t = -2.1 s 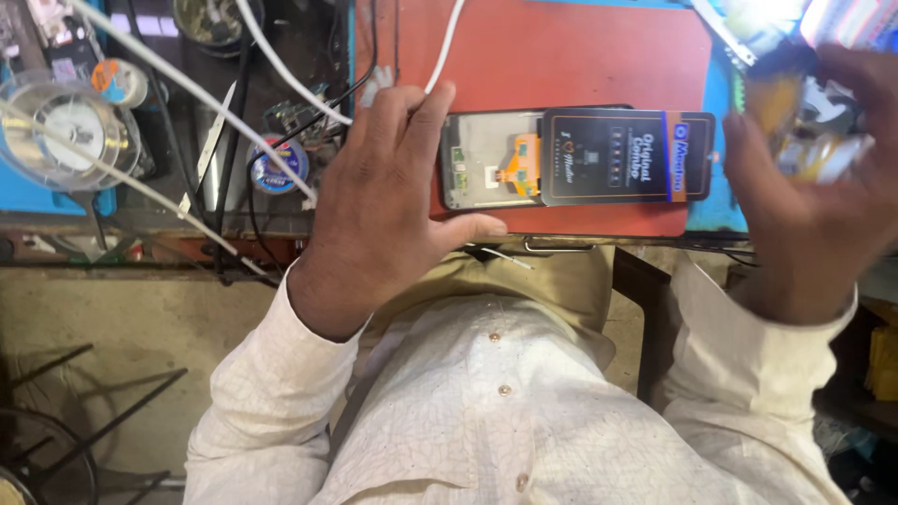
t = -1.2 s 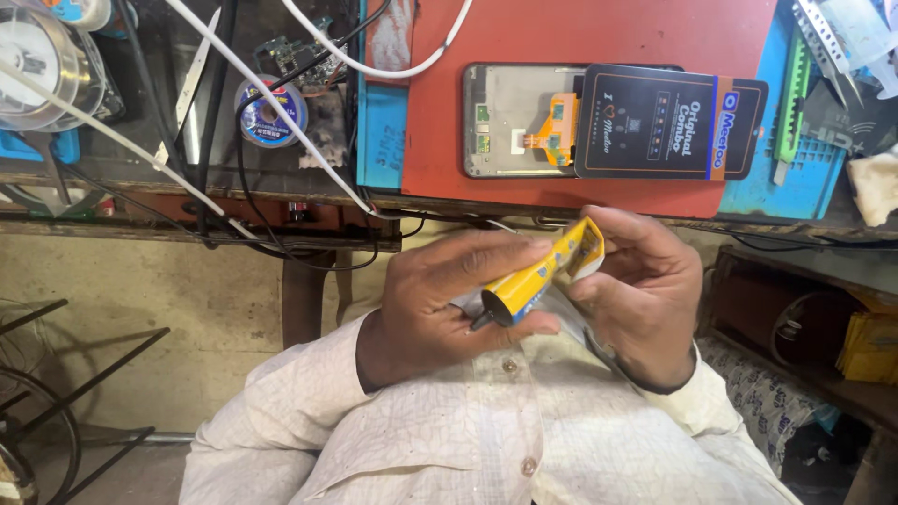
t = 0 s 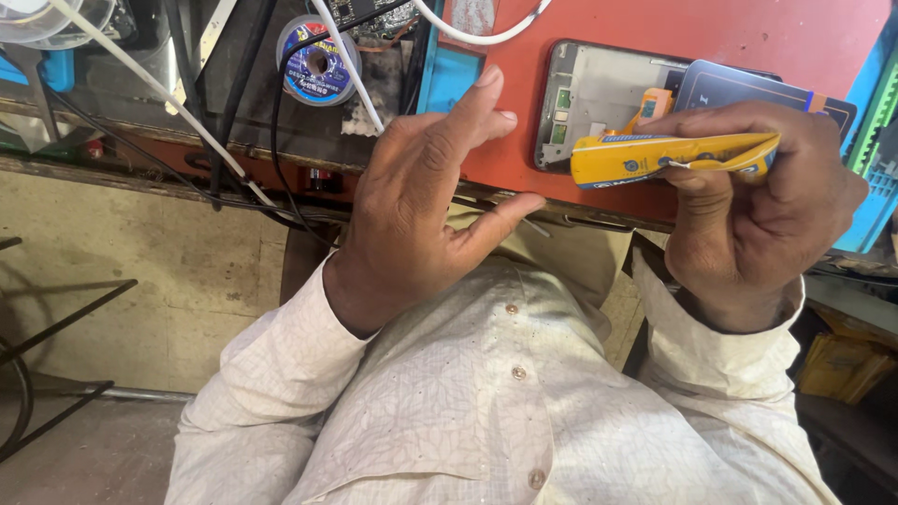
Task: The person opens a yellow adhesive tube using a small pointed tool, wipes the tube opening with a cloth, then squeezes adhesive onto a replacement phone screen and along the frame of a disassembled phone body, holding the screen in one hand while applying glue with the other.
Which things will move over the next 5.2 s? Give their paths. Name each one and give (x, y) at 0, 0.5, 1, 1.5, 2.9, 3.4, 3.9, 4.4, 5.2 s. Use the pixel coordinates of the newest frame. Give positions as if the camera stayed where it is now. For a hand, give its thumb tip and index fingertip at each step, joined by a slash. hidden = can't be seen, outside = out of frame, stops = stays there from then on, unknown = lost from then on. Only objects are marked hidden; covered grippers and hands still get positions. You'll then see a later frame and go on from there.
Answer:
yellow adhesive tube: (666, 157) (666, 157) (666, 157) (662, 152) (666, 138) (668, 124) (677, 91) (677, 66) (685, 36)
left hand: (538, 212)/(484, 82) (539, 214)/(490, 83) (541, 213)/(492, 79) (540, 214)/(490, 77) (541, 212)/(489, 72) (542, 215)/(488, 75) (542, 208)/(485, 63) (535, 210)/(477, 68) (533, 209)/(475, 63)
right hand: (682, 158)/(708, 131) (681, 161)/(705, 130) (679, 158)/(703, 130) (674, 150)/(705, 119) (676, 129)/(705, 105) (681, 116)/(706, 94) (692, 94)/(720, 69) (691, 58)/(721, 42) (694, 37)/(726, 31)

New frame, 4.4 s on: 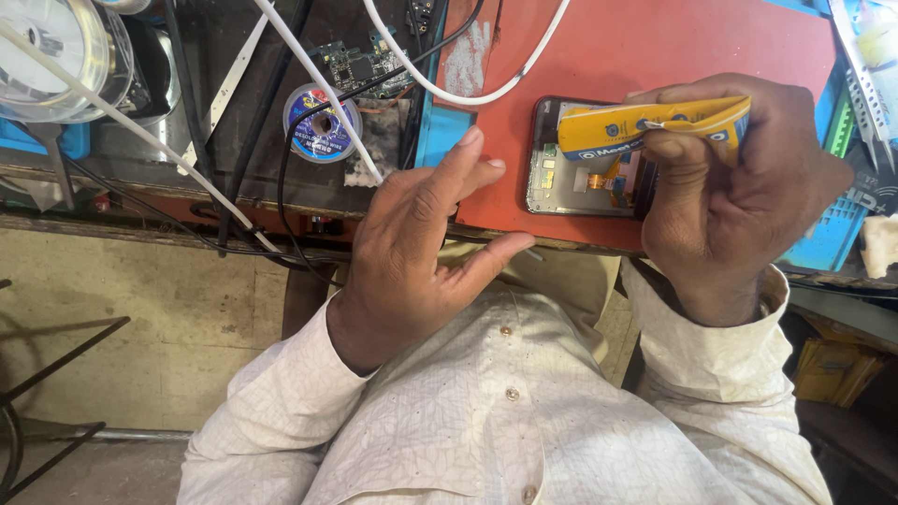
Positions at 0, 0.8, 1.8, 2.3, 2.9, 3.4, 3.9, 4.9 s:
yellow adhesive tube: (648, 126) (654, 98) (668, 90) (664, 93) (686, 85) (698, 93) outside (793, 268)
replacement phone screen with black front and yellow back: (645, 189) (645, 189) (645, 189) (645, 189) (645, 189) (645, 189) (645, 189) (526, 81)
left hand: (528, 252)/(470, 137) (525, 251)/(468, 133) (519, 247)/(466, 135) (528, 264)/(483, 146) outside/(505, 422) (490, 500)/(505, 416) (653, 319)/(691, 267) (637, 210)/(585, 7)
right hand: (660, 121)/(685, 106) (662, 100)/(690, 93) (675, 105)/(703, 82) (677, 99)/(702, 83) (689, 114)/(715, 90) (705, 135)/(728, 99) outside (827, 281)/(801, 260)

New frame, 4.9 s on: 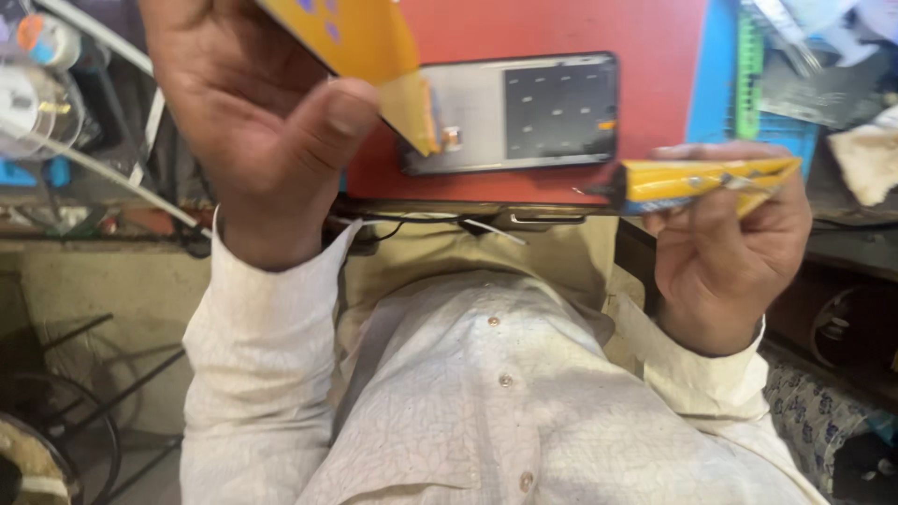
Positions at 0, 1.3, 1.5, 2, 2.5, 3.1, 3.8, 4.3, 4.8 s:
yellow adhesive tube: (699, 182) (505, 145) (509, 145) (516, 148) (531, 151) (547, 154) (566, 157) (588, 161) (610, 164)
replacement phone screen with black front and yellow back: (358, 42) (388, 58) (385, 58) (380, 60) (365, 61) (324, 60) (288, 61) (268, 62) (253, 61)
left hand: (366, 118)/outside (310, 94)/outside (306, 97)/(255, 6) (302, 104)/(249, 9) (291, 111)/(232, 2) (272, 122)/(218, 7) (262, 122)/(217, 31) (247, 128)/(210, 25) (242, 131)/(216, 44)
right hand: (729, 188)/(711, 174) (498, 133)/(517, 115) (500, 135)/(521, 119) (506, 135)/(527, 125) (522, 136)/(542, 129) (540, 136)/(555, 127) (559, 141)/(580, 135) (581, 145)/(601, 139) (603, 147)/(622, 145)

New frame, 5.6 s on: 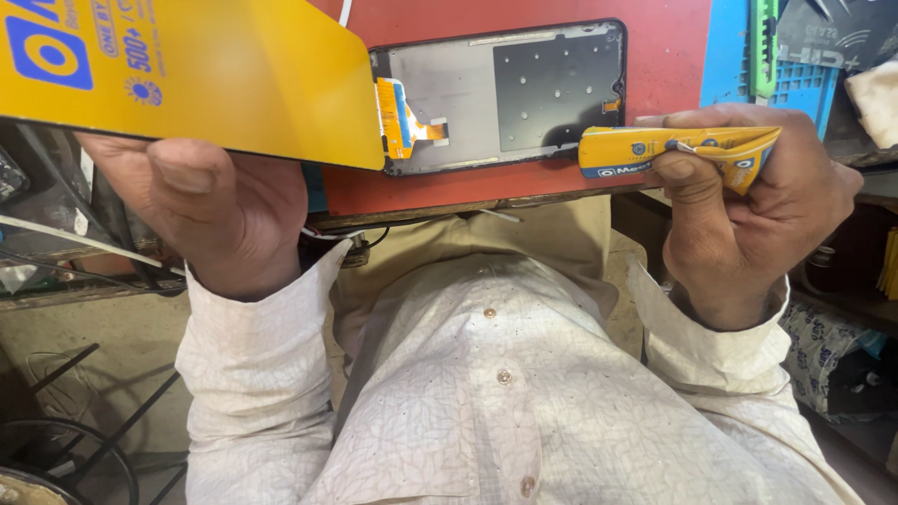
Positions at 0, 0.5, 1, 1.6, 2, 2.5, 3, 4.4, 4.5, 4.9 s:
yellow adhesive tube: (673, 151) (695, 150) (716, 151) (746, 148) (756, 142) (758, 131) (754, 122) (528, 43) (531, 41) (548, 44)
left hand: (192, 173)/(140, 59) (183, 180)/(122, 58) (179, 180)/(116, 51) (177, 180)/(113, 43) (175, 178)/(108, 39) (180, 171)/(115, 12) (179, 165)/(106, 3) unknown
right hand: (667, 137)/(684, 131) (689, 147)/(705, 133) (710, 144)/(728, 131) (736, 146)/(756, 132) (752, 135)/(771, 126) (751, 129)/(774, 118) (750, 114)/(772, 108) (518, 53)/(554, 27) (516, 49)/(556, 29) (532, 44)/(574, 28)

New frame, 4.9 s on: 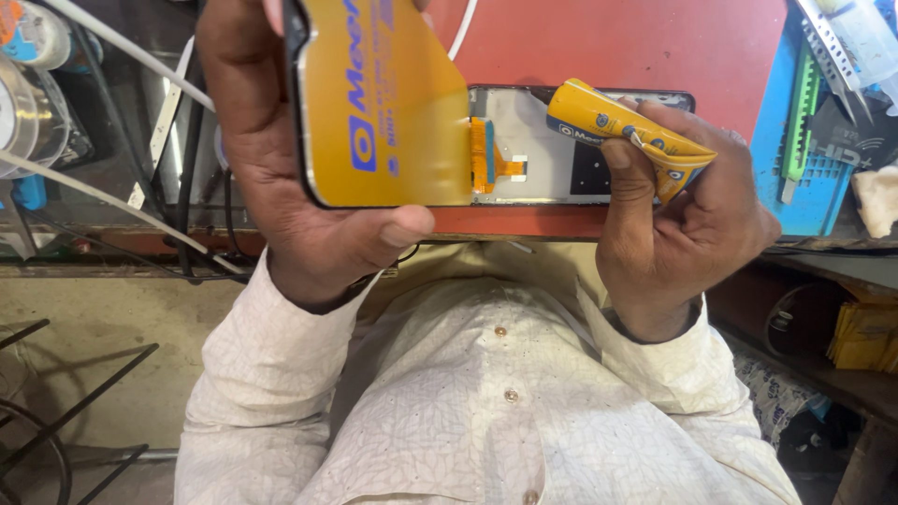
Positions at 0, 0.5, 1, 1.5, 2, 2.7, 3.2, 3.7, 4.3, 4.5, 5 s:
yellow adhesive tube: (626, 132) (645, 131) (667, 134) (694, 138) (712, 143) (740, 147) (764, 152) (777, 154) (782, 165) (778, 174) (777, 189)
right hand: (614, 130)/(650, 123) (633, 130)/(669, 126) (657, 133)/(691, 129) (683, 134)/(714, 133) (705, 138)/(731, 138) (732, 144)/(759, 144) (760, 144)/(779, 148) (769, 148)/(788, 152) (771, 161)/(790, 166) (770, 174)/(786, 175) (765, 187)/(786, 185)

